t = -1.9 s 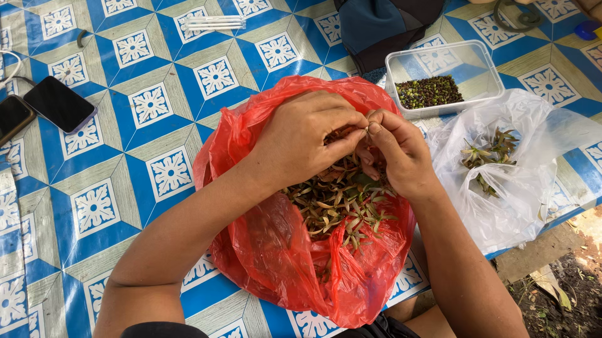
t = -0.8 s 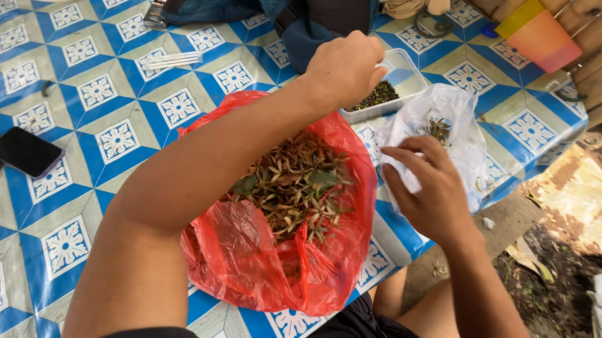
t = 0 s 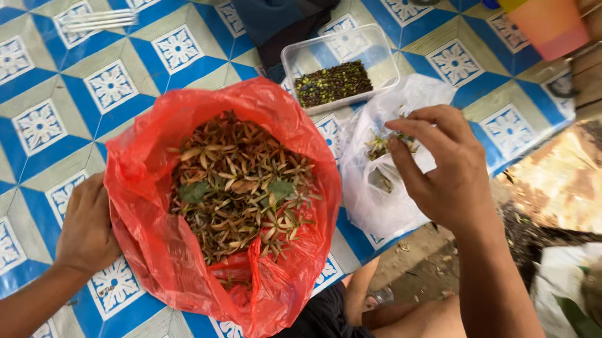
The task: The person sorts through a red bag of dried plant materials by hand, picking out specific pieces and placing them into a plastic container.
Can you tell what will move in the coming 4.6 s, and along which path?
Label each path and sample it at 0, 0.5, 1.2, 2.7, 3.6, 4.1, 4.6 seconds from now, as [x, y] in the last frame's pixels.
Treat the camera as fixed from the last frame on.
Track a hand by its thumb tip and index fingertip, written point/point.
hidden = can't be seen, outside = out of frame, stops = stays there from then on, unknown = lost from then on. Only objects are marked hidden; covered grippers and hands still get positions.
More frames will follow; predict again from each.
red plastic bag of dried pods: [226, 202] [226, 202] [239, 159] [219, 143] [226, 151] [125, 285] outside
left hand: [128, 207]/[123, 174] [145, 215]/[127, 173] [165, 183]/[140, 150] [148, 150]/[147, 115] [163, 106]/[164, 97] outside outside
right hand: [393, 144]/[393, 126] [487, 246]/[488, 223] [263, 196]/[288, 174] [227, 169]/[252, 143] [301, 174]/[311, 172] outside unknown

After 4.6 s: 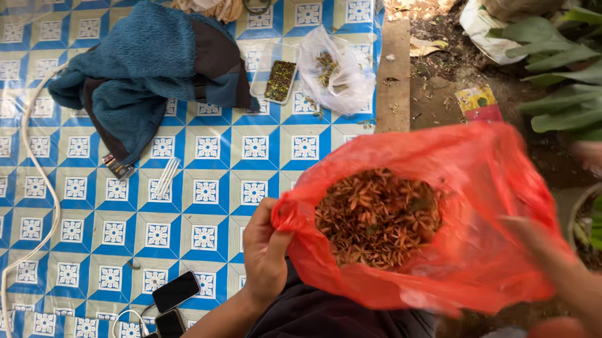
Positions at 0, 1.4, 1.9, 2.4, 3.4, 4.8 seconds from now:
red plastic bag of dried pods: [414, 218] [427, 213] [429, 207] [416, 223] [417, 229] [417, 229]
clear plastic container of seeds: [279, 73] [279, 73] [279, 73] [279, 73] [279, 73] [317, 100]
left hand: [289, 224]/[293, 213] [365, 221]/[398, 145] [400, 183]/[411, 152] [397, 159]/[415, 143] [408, 188]/[420, 178] [326, 130]/[322, 126]

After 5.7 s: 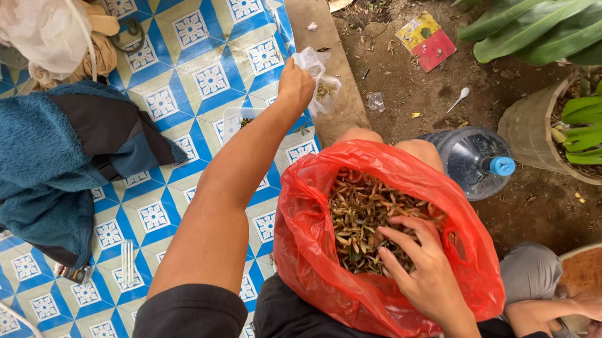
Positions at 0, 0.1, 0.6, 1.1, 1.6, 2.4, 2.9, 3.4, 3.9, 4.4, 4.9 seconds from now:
white plastic bag of husks: [318, 80] [318, 80] [302, 64] [194, 102] [189, 122] stops
left hand: [308, 87]/[304, 87] [306, 87]/[303, 86] [283, 70]/[278, 76] [191, 130]/[188, 142] [177, 150]/[169, 161] [342, 241]/[338, 214] [341, 243]/[340, 216] [341, 244]/[340, 220] [333, 207]/[328, 192] [320, 206]/[321, 196] [336, 229]/[338, 221]
right hand: [382, 254]/[382, 231] [382, 252]/[381, 231] [367, 248]/[364, 227] [355, 254]/[350, 232] [352, 256]/[350, 233] [359, 252]/[360, 219] [378, 225]/[382, 212] [362, 207]/[364, 201] [372, 220]/[376, 207] [366, 263]/[366, 226] [380, 273]/[388, 251]

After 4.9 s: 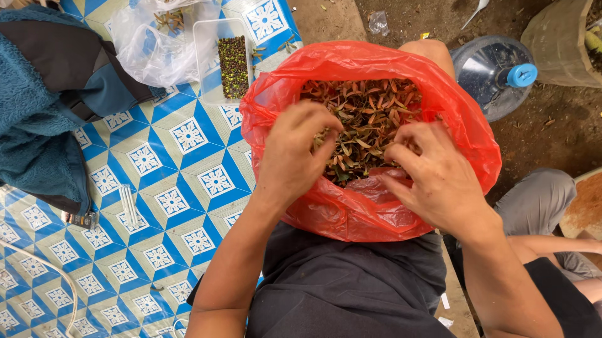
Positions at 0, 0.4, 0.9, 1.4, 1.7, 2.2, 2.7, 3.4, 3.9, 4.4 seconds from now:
small dried seed pod: hidden hidden hidden [376, 137] [383, 119] [381, 107] [383, 110] [395, 100] [401, 105] [391, 115]
left hand: [333, 135]/[335, 125] [359, 174]/[360, 169] [366, 169]/[363, 164] [375, 147]/[375, 148] [379, 134]/[367, 132] [379, 115]/[376, 114] [374, 111]/[376, 120] [389, 112]/[383, 94] [352, 96]/[359, 91] [207, 75]/[204, 64]
right hand: [383, 180]/[392, 156] [386, 223]/[386, 202] [392, 196]/[395, 178] [383, 142]/[385, 132] [387, 120]/[385, 117] [392, 110]/[390, 112] [401, 106]/[391, 111] [410, 100]/[402, 103] [413, 101]/[407, 108] [399, 119]/[400, 117]

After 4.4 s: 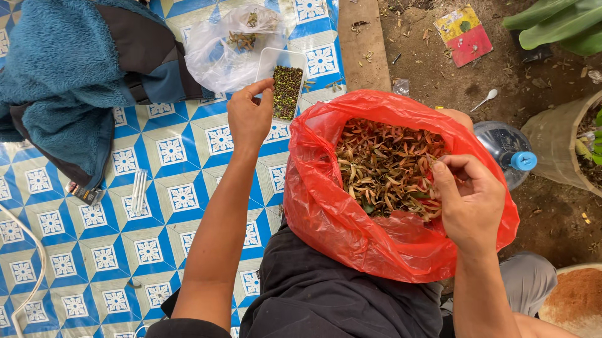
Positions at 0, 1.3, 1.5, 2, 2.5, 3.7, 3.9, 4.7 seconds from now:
left hand: [272, 88]/[271, 79] [403, 153]/[419, 143] [408, 153]/[415, 149] [409, 150]/[407, 127] [334, 205]/[359, 147] [330, 219]/[352, 160] [332, 214]/[350, 159] [391, 190]/[388, 179]
right hand: [439, 165]/[439, 163] [425, 175]/[431, 168] [428, 175]/[434, 169] [403, 193]/[417, 159] [403, 185]/[401, 149] [356, 203]/[352, 191] [362, 200]/[361, 192] [396, 185]/[393, 180]

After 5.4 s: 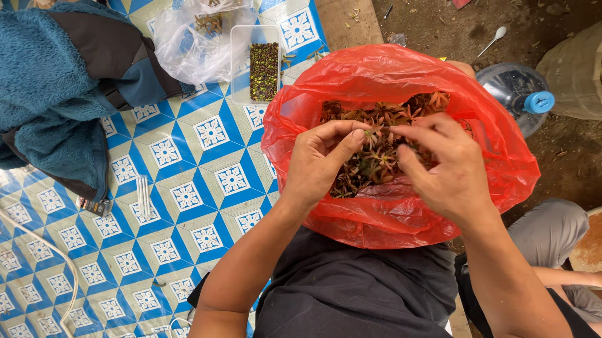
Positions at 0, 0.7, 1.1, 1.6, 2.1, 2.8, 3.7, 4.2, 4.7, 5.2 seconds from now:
small dried seed pod: [373, 132] [386, 129] [388, 125] [391, 131] [397, 134] [390, 132] hidden hidden hidden hidden
left hand: [361, 136]/[368, 130] [376, 135]/[374, 126] [382, 132]/[378, 122] [377, 128]/[377, 126] [397, 141]/[391, 137] [386, 139]/[385, 129] [247, 79]/[234, 67] [316, 106]/[311, 99] [391, 157]/[385, 147] [386, 154]/[382, 149]
right hand: [402, 151]/[396, 130] [392, 132]/[394, 129] [390, 132]/[391, 126] [400, 131]/[397, 128] [400, 139]/[401, 135] [396, 144]/[394, 139] [401, 144]/[403, 125] [387, 160]/[389, 154] [399, 150]/[398, 143] [404, 150]/[401, 149]

